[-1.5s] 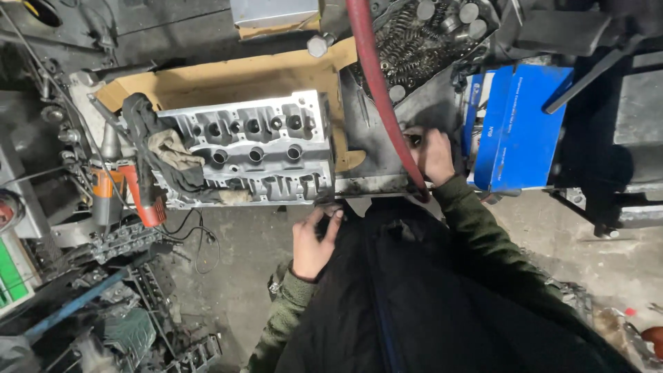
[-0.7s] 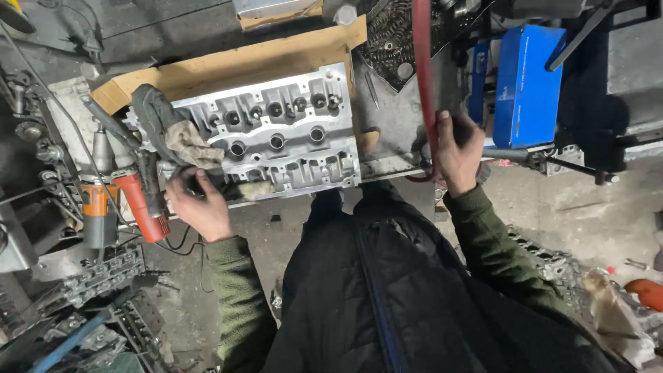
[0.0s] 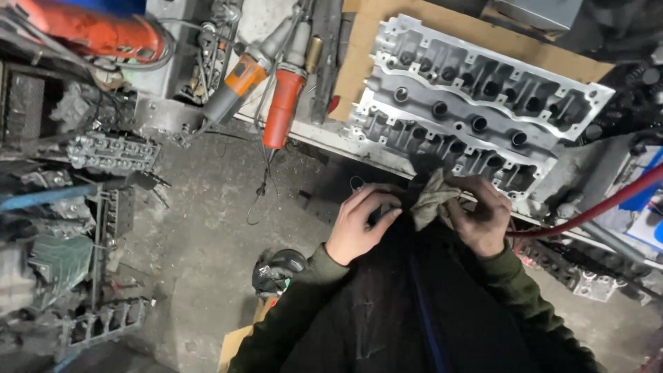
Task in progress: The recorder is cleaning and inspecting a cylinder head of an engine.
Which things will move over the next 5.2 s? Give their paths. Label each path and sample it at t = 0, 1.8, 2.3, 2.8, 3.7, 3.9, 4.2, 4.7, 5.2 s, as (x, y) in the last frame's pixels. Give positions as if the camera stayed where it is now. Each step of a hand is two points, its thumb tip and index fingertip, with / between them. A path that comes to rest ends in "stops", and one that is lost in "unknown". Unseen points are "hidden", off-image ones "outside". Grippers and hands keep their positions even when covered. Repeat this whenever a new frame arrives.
dirty grey and beige rag: (430, 197) hidden (414, 85) stops
long steel ring-handled forceps: hidden hidden hidden outside outside outside (655, 126) (634, 96) (614, 91)

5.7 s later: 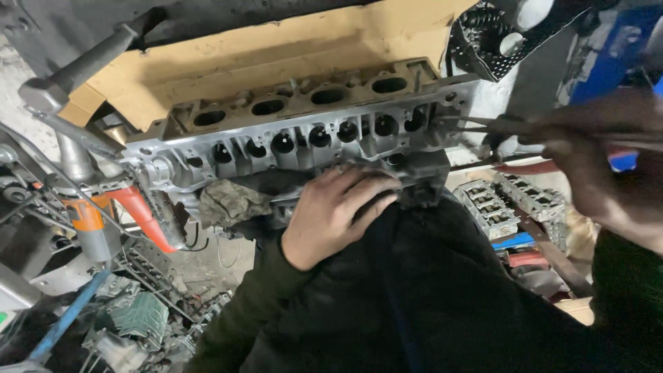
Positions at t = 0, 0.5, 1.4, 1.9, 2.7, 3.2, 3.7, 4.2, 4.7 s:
long steel ring-handled forceps: (559, 132) (517, 162) (508, 125) (525, 151) (531, 170) (527, 206) (539, 183) (511, 190) hidden
bunch of small dark valve stem seals: hidden hidden hidden hidden hidden (403, 204) (393, 230) (379, 200) (384, 192)
left hand: (394, 203)/(396, 185) (395, 188)/(396, 166) (393, 179)/(394, 162) (391, 167)/(384, 137) (398, 175)/(388, 143) (409, 221)/(399, 206) (403, 235)/(393, 227) (392, 210)/(388, 196) (387, 200)/(384, 187)
right hand: (532, 151)/(523, 131) (469, 158)/(473, 132) (467, 145)/(459, 119) (472, 169)/(464, 152) (553, 171)/(532, 160) (572, 211)/(549, 201) (507, 172)/(500, 162) (482, 197)/(470, 174) unknown

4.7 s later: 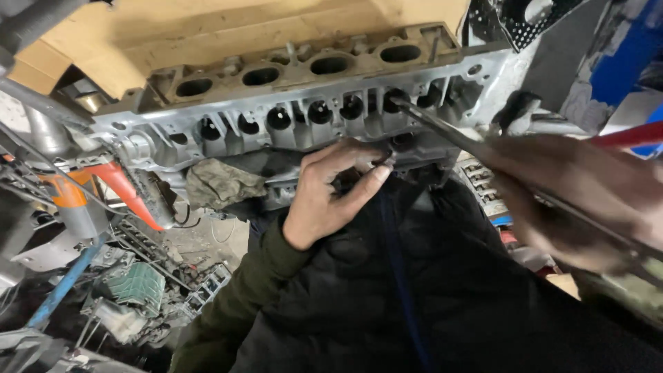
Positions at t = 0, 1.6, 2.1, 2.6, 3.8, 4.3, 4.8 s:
long steel ring-handled forceps: hidden hidden hidden (517, 168) (520, 220) (503, 209) (379, 179)
bunch of small dark valve stem seals: (381, 163) (395, 188) (370, 183) hidden hidden (332, 195) hidden
left hand: (385, 171)/(382, 157) (396, 200)/(394, 181) (373, 194)/(375, 177) (344, 201)/(323, 198) (351, 198)/(338, 166) (337, 199)/(330, 190) (248, 192)/(238, 191)

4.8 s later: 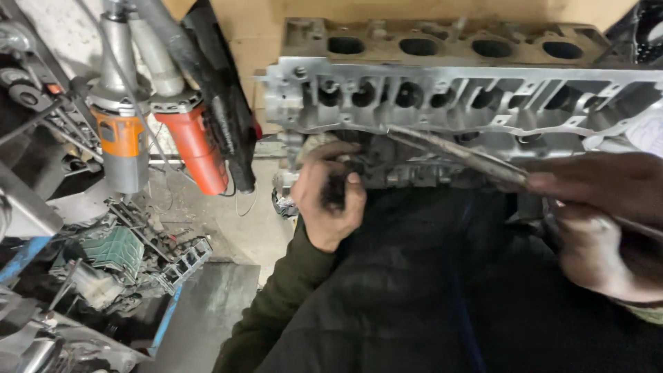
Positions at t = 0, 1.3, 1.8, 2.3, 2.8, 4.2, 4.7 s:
long steel ring-handled forceps: (523, 179) (425, 141) (433, 138) (472, 177) (533, 181) (610, 153) (541, 199)
left hand: (351, 171)/(341, 168) (367, 178)/(357, 173) (374, 183)/(368, 172) (369, 176)/(366, 167) (374, 177)/(375, 166) (377, 172)/(380, 160) (397, 183)/(393, 166)
right hand: (550, 194)/(524, 170) (400, 145)/(383, 116) (398, 139)/(385, 114) (430, 178)/(420, 146) (490, 181)/(479, 169) outside (499, 171)/(502, 155)

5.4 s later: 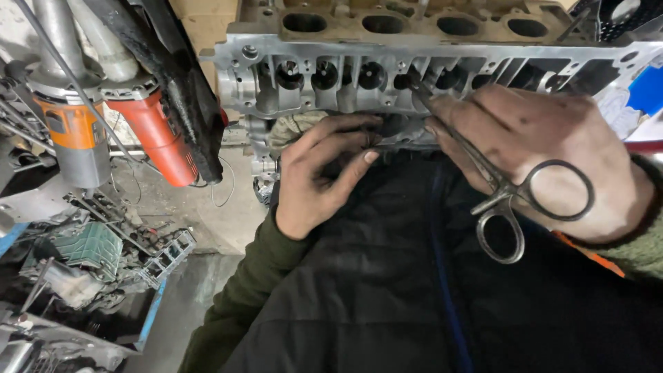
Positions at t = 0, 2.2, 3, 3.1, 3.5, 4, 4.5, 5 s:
long steel ring-handled forceps: (479, 159) (589, 140) (652, 173) (658, 176) outside (615, 147) stops
bunch of small dark valve stem seals: (371, 140) (397, 179) (434, 217) (454, 228) (517, 301) (621, 291) (661, 279) hidden
left hand: (374, 153)/(371, 138) (399, 196)/(394, 178) (435, 231)/(426, 216) (455, 247)/(449, 231) (519, 313)/(514, 299) (619, 307)/(611, 284) outside/(654, 276) outside
right hand: (451, 148)/(445, 106) outside/(642, 149) unknown

